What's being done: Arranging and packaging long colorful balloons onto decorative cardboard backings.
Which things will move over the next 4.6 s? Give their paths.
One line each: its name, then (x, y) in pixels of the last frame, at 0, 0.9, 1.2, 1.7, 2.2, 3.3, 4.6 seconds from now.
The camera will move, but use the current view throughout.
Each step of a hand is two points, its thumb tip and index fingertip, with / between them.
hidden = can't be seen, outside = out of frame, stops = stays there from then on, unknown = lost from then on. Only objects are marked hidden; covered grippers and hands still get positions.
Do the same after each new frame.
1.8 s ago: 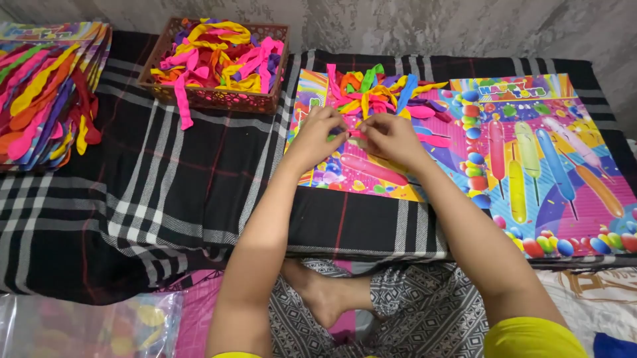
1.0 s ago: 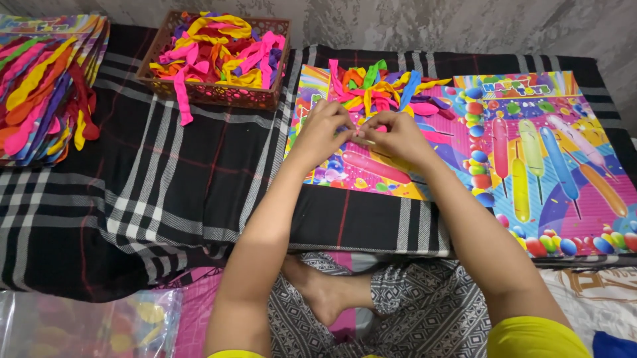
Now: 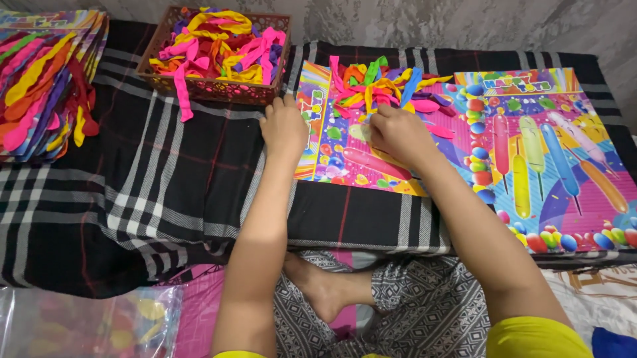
long red balloon: hidden hidden hidden (377, 130) (376, 131) (355, 99) (352, 101)
left hand: (296, 117)/(289, 102) (295, 90)/(299, 84) (296, 88)/(301, 83) (297, 88)/(299, 79) (294, 87)/(299, 80) (300, 97)/(303, 85) (298, 95)/(303, 83)
right hand: (374, 130)/(379, 129) (368, 141)/(367, 136) (369, 138)/(368, 134) (377, 139)/(369, 128) (377, 140)/(370, 130) (353, 119)/(340, 111) (351, 116)/(343, 107)

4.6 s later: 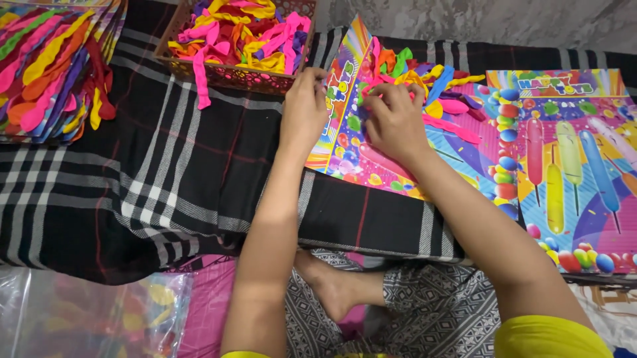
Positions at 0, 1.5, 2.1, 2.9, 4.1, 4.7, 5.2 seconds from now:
colorful printed cardboard backing: (410, 140) (412, 144) (411, 143) (407, 135) (415, 126) stops
long red balloon: (376, 97) (374, 101) (372, 99) (398, 127) (409, 120) stops
left hand: (321, 89)/(326, 76) (320, 92)/(325, 78) (322, 91)/(327, 79) (345, 128)/(348, 105) (312, 165)/(318, 141) (290, 118)/(291, 103) (259, 63)/(259, 61)
right hand: (374, 113)/(367, 103) (376, 124)/(360, 95) (369, 121)/(358, 111) (409, 114)/(399, 110) (352, 129)/(349, 122) (348, 103)/(347, 98) (273, 45)/(267, 41)

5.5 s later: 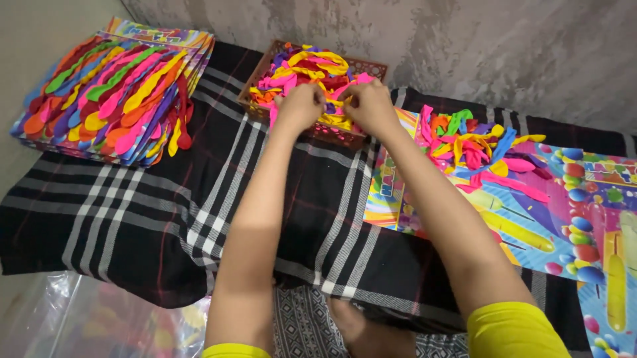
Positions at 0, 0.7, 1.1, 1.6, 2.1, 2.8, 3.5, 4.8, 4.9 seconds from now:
long purple balloon: hidden (324, 93) (322, 85) (381, 106) (505, 147) (459, 171) (471, 170) (453, 169) (455, 169)
left hand: (322, 108)/(323, 105) (313, 92)/(319, 81) (296, 82)/(295, 73) (333, 109)/(326, 96) (421, 147)/(425, 132) (445, 166)/(450, 165) (430, 166)/(430, 160) (436, 173)/(444, 166) (439, 172)/(446, 165)
right hand: (348, 107)/(345, 100) (332, 107)/(334, 101) (350, 95)/(350, 91) (443, 114)/(440, 106) (589, 126)/(584, 126) (460, 180)/(464, 160) (515, 182)/(520, 166) (468, 170)/(463, 171) (470, 168)/(463, 173)

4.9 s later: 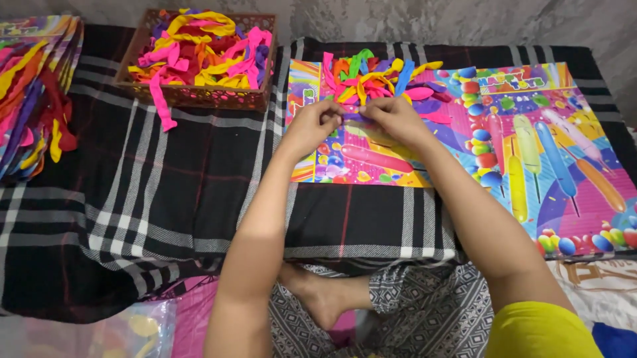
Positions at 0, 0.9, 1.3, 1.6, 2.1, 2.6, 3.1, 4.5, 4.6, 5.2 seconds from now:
long purple balloon: (352, 117) (351, 119) (402, 94) (389, 104) (363, 119) stops
left hand: (339, 124)/(344, 116) (343, 122)/(345, 100) (315, 99)/(315, 94) (300, 112)/(285, 104) (287, 106)/(284, 90) (289, 84)/(292, 75) stops
right hand: (365, 113)/(361, 119) (358, 119)/(355, 116) (389, 95)/(389, 92) (377, 111)/(377, 102) (355, 122)/(361, 118) (362, 127)/(356, 121) (360, 125)/(358, 117) (367, 129)/(356, 121) (365, 127)/(358, 114) (366, 130)/(360, 117)

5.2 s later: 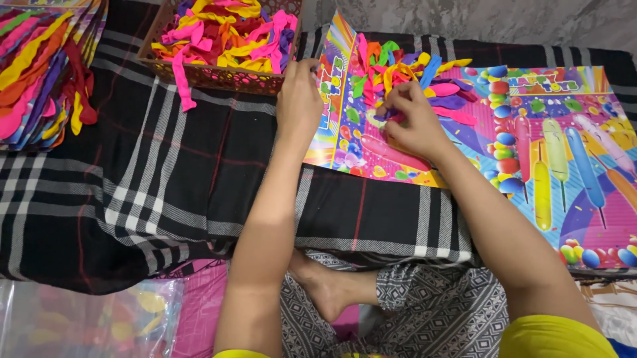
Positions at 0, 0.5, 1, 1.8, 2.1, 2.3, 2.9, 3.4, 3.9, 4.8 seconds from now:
long purple balloon: (390, 114) (391, 116) (392, 116) (396, 114) (389, 122) (386, 121) (386, 121) (408, 119) stops
long yellow balloon: hidden hidden hidden hidden hidden hidden hidden (253, 71) (253, 71) (266, 70)
left hand: (312, 78)/(317, 66) (312, 78)/(316, 67) (312, 80)/(315, 67) (329, 109)/(323, 87) (332, 127)/(328, 101) (331, 130)/(328, 100) (313, 134)/(314, 117) (235, 88)/(238, 79) (230, 78)/(229, 76) (246, 72)/(252, 59)
right hand: (389, 127)/(384, 113) (389, 127)/(382, 118) (386, 125)/(384, 111) (389, 114)/(384, 106) (376, 132)/(371, 117) (374, 131)/(369, 112) (371, 121)/(368, 110) (311, 94)/(305, 81) (267, 96)/(268, 79) (294, 71)/(284, 59)

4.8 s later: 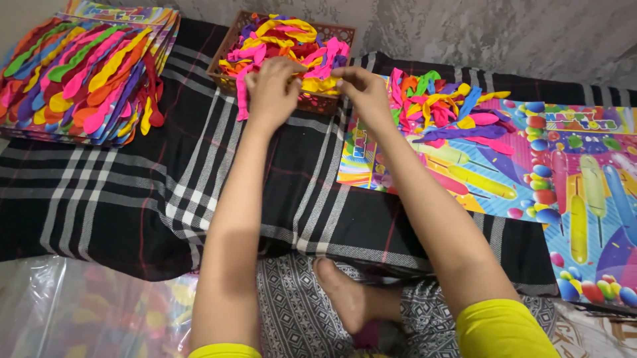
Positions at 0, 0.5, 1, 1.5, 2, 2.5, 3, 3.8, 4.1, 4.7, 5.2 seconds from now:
long yellow balloon: (317, 84) (351, 89) (401, 105) (469, 128) (404, 126) (419, 124) (429, 122) (402, 128) (404, 126) (424, 128) (426, 128)
left hand: (297, 84)/(303, 73) (328, 79)/(327, 78) (361, 86)/(360, 85) (376, 119)/(375, 115) (384, 125)/(386, 121) (378, 117)/(378, 116) (377, 123)/(377, 120) (385, 126)/(385, 123) (385, 137)/(390, 126) (397, 135)/(405, 119) (398, 130)/(400, 120)
right hand: (342, 86)/(334, 75) (365, 92)/(362, 81) (440, 118)/(437, 120) (489, 84)/(482, 92) (413, 129)/(410, 112) (440, 129)/(439, 119) (484, 127)/(486, 123) (408, 136)/(404, 121) (410, 133)/(407, 123) (410, 130)/(411, 122) (412, 136)/(413, 128)

